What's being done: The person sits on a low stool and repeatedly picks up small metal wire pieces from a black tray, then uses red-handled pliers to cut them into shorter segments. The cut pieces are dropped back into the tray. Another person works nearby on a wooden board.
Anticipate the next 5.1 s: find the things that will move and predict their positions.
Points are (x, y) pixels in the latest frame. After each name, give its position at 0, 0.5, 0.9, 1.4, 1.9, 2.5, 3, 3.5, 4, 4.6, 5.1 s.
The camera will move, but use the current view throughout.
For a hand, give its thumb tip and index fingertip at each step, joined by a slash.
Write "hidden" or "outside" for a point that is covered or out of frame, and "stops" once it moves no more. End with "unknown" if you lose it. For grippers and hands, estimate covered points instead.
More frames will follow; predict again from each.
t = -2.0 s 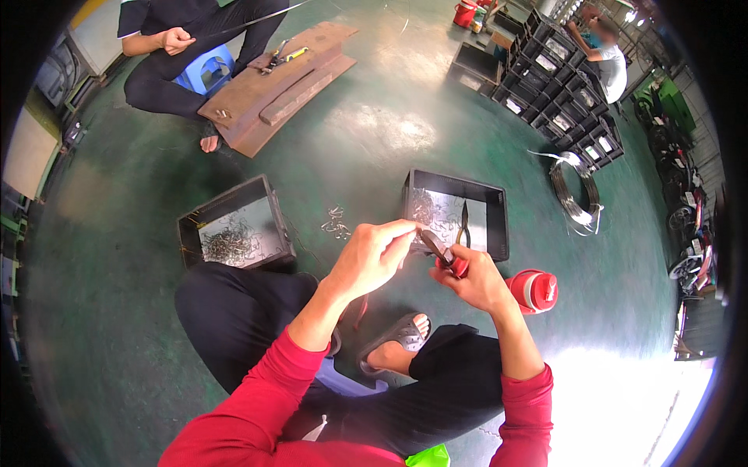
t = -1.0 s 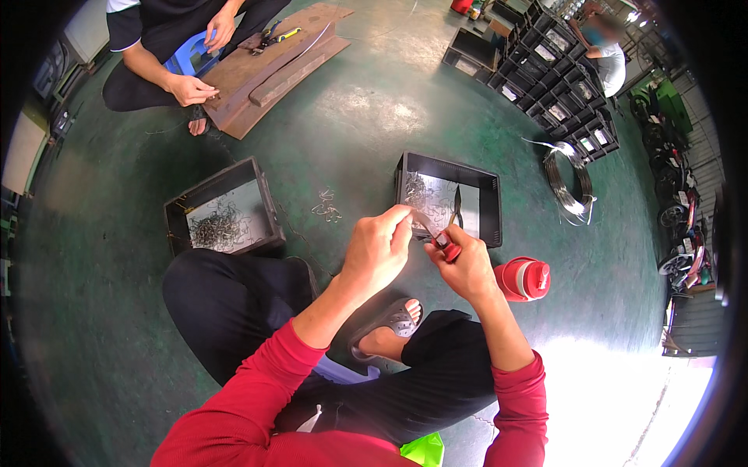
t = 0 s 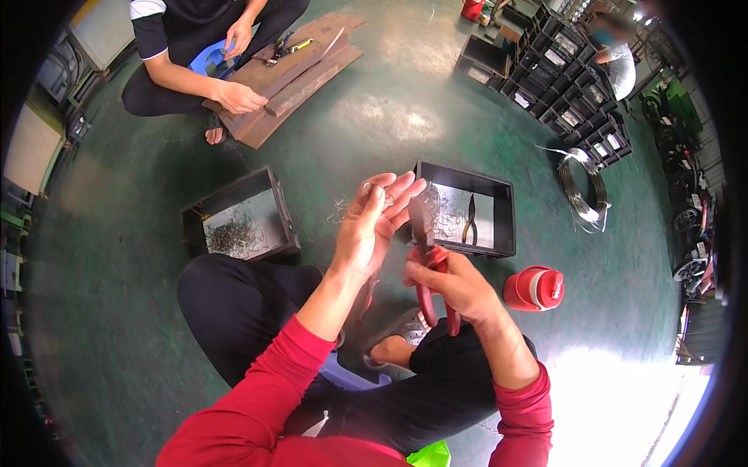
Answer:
red-handled cutting pliers: (430, 259) (407, 262) (409, 262) (409, 262) (464, 242) (487, 248) (469, 234) (461, 237) (453, 236) (465, 240) (470, 237)
red and black combination pliers: (368, 294) (368, 294) (368, 294) (368, 294) (368, 294) (366, 285) (356, 254) (418, 228) (421, 225) (423, 236) (418, 243)
small bent wire piece: (387, 196) (390, 201) (392, 203) (392, 206) (444, 194) (491, 185) (460, 170) (449, 176) (440, 174) (445, 183) (447, 186)
left hand: (376, 190)/(391, 176) (369, 196)/(384, 176) (378, 202)/(393, 184) (377, 203)/(393, 190) (368, 202)/(371, 184) (368, 305)/(358, 278) (357, 269)/(356, 261) (402, 249)/(397, 217) (401, 251)/(401, 216) (408, 269)/(407, 238) (411, 279)/(412, 256)
right hand: (411, 267)/(408, 262) (388, 262)/(381, 273) (391, 264)/(382, 274) (391, 264)/(381, 275) (452, 226)/(443, 244) (484, 231)/(473, 246) (453, 217)/(449, 241) (441, 221)/(442, 241) (433, 222)/(434, 236) (448, 234)/(466, 235) (460, 237)/(476, 234)

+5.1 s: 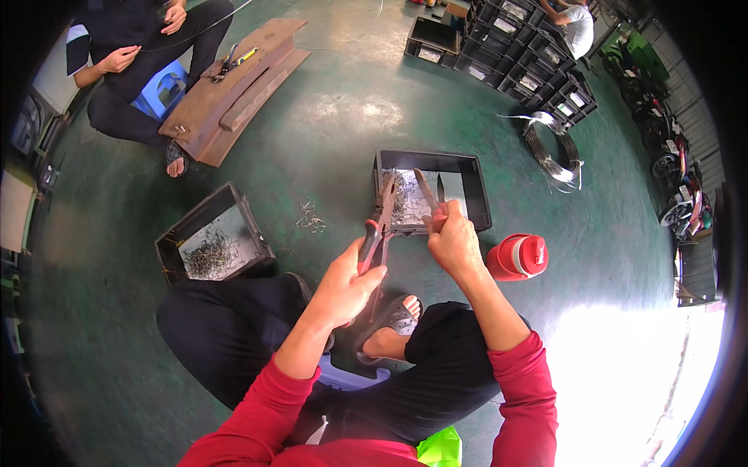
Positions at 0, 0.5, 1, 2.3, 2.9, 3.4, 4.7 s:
red-handled cutting pliers: (438, 217) (449, 221) (445, 227) (477, 219) (463, 219) (421, 232) (418, 248)
red and black combination pliers: (376, 233) (370, 226) (340, 274) (343, 289) stops
small bent wire piece: (404, 170) (435, 161) (434, 167) hidden hidden hidden hidden
small bunch of bent wire pieces: hidden hidden hidden hidden (308, 209) (337, 180) (371, 222)
left hand: (382, 270)/(380, 247) (375, 259)/(364, 233) (348, 286)/(333, 268) (284, 216)/(283, 211) (305, 207)/(303, 204) (334, 183)/(343, 183) (379, 229)/(385, 214)
right hand: (428, 219)/(443, 213) (432, 212)/(434, 222) (433, 211)/(426, 226) (470, 213)/(463, 211) (448, 219)/(445, 212) (405, 244)/(405, 241) (402, 266)/(411, 254)

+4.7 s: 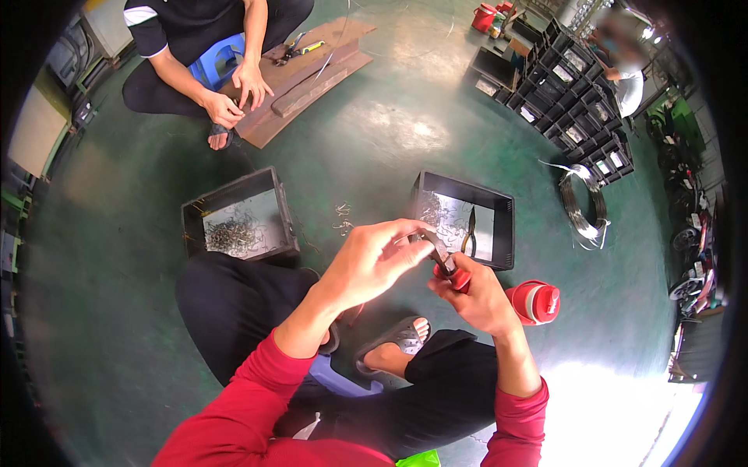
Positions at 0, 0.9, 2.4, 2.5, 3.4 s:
red-handled cutting pliers: (451, 270) (456, 265) (457, 259) (458, 257) (434, 262)
small bunch of bent wire pieces: (416, 236) (432, 235) (421, 222) (418, 214) (404, 196)
left hand: (423, 244)/(430, 231) (438, 251)/(432, 229) (415, 233)/(421, 224) (413, 221)/(417, 214) (397, 195)/(397, 191)
right hand: (432, 283)/(443, 274) (436, 266)/(450, 262) (443, 267)/(457, 253) (441, 266)/(457, 249) (411, 267)/(409, 263)

